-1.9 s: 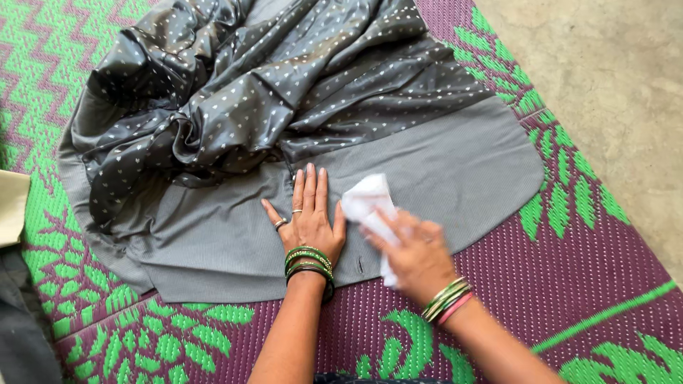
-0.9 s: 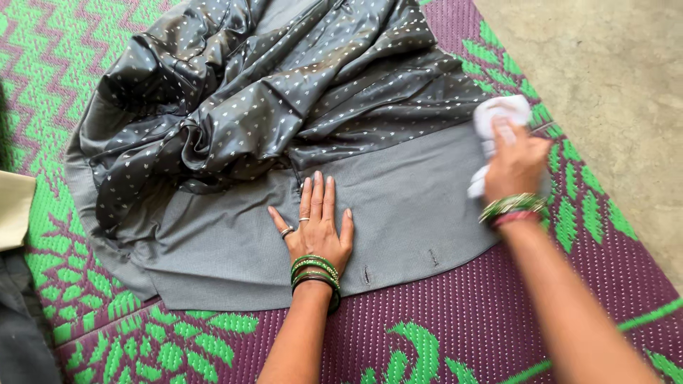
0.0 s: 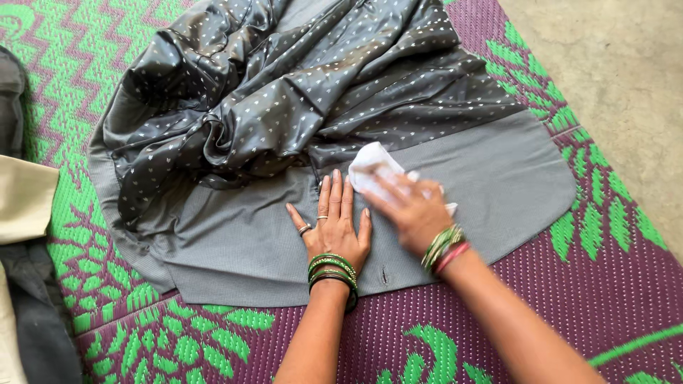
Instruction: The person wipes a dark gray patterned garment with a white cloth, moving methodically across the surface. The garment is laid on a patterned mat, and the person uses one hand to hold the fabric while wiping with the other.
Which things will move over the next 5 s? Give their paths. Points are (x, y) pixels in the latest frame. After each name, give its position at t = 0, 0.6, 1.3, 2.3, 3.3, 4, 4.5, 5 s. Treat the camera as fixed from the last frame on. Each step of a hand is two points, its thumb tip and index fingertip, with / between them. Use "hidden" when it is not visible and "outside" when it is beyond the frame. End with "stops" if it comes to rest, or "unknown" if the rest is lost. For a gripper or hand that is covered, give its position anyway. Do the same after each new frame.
white cloth: (381, 176) (378, 192) (317, 221) (431, 210) (223, 210) (196, 183) (248, 178) (230, 185)
gray jacket with dotted lining: (320, 132) (320, 132) (320, 132) (320, 132) (320, 132) (320, 132) (320, 132) (312, 115)
left hand: (363, 211)/(344, 175) (361, 211)/(343, 174) (303, 239)/(298, 213) (274, 279)/(234, 225) (246, 274)/(202, 229) (285, 301)/(248, 246) (183, 202)/(176, 196) (188, 184)/(172, 184)
right hand: (397, 208)/(373, 187) (390, 236)/(375, 208) (327, 267)/(313, 239) (438, 235)/(419, 213) (246, 251)/(230, 226) (230, 227)/(212, 208) (270, 204)/(253, 189) (249, 209)/(228, 192)

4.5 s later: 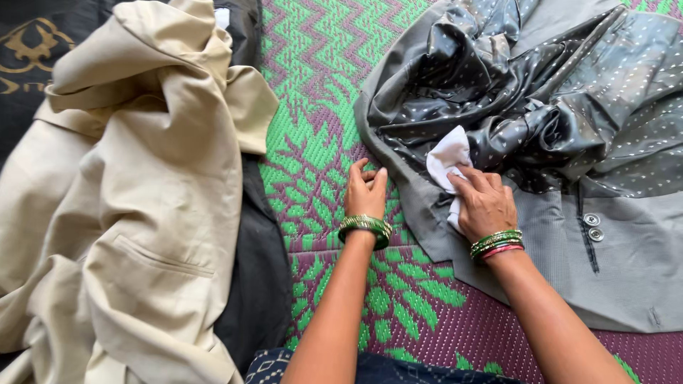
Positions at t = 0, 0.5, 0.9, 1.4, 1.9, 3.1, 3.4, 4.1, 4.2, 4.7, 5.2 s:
white cloth: (450, 167) (444, 170) (380, 137) (388, 137) (352, 161) (354, 134) (385, 191) (431, 245) (441, 246) (423, 241) (424, 214)
gray jacket with dotted lining: (571, 133) (563, 132) (559, 132) (551, 128) (552, 131) (566, 139) stops
left hand: (378, 170)/(366, 162) (375, 154)/(358, 150) (368, 166)/(358, 154) (334, 131)/(317, 120) (333, 131)/(323, 121) (335, 140)/(343, 113) (339, 136)/(345, 107) (379, 149)/(372, 115) (382, 144)/(381, 124) (401, 174)/(403, 139) (408, 196)/(416, 155)
right hand: (463, 197)/(451, 179) (454, 196)/(441, 175) (389, 173)/(375, 138) (394, 169)/(383, 138) (365, 200)/(349, 171) (337, 155)/(336, 114) (394, 224)/(374, 207) (436, 257)/(420, 244) (455, 252)/(438, 244) (438, 265)/(418, 238) (410, 252)/(401, 213)

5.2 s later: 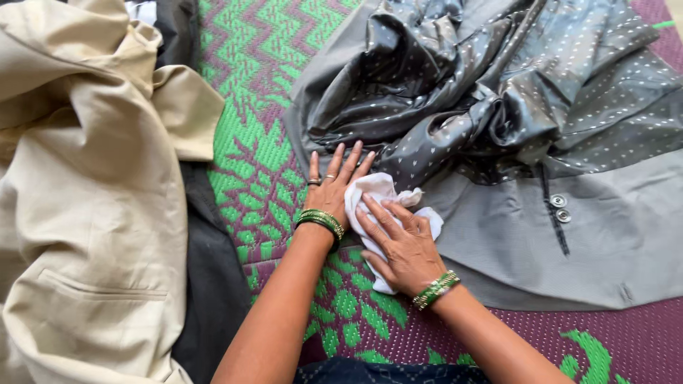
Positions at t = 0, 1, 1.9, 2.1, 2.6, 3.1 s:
white cloth: (384, 213) (442, 270) (491, 224) (482, 177) (471, 246) (407, 238)
gray jacket with dotted lining: (527, 119) (527, 119) (527, 119) (527, 119) (523, 159) (496, 157)
left hand: (371, 194)/(374, 150) (384, 183)/(361, 143) (406, 235)/(390, 163) (402, 235)/(392, 164) (372, 226)/(385, 170) (309, 198)/(348, 155)
right hand: (374, 255)/(360, 215) (446, 283)/(426, 267) (492, 223)/(508, 188) (483, 176)/(493, 115) (477, 224)/(486, 202) (419, 218)/(439, 196)

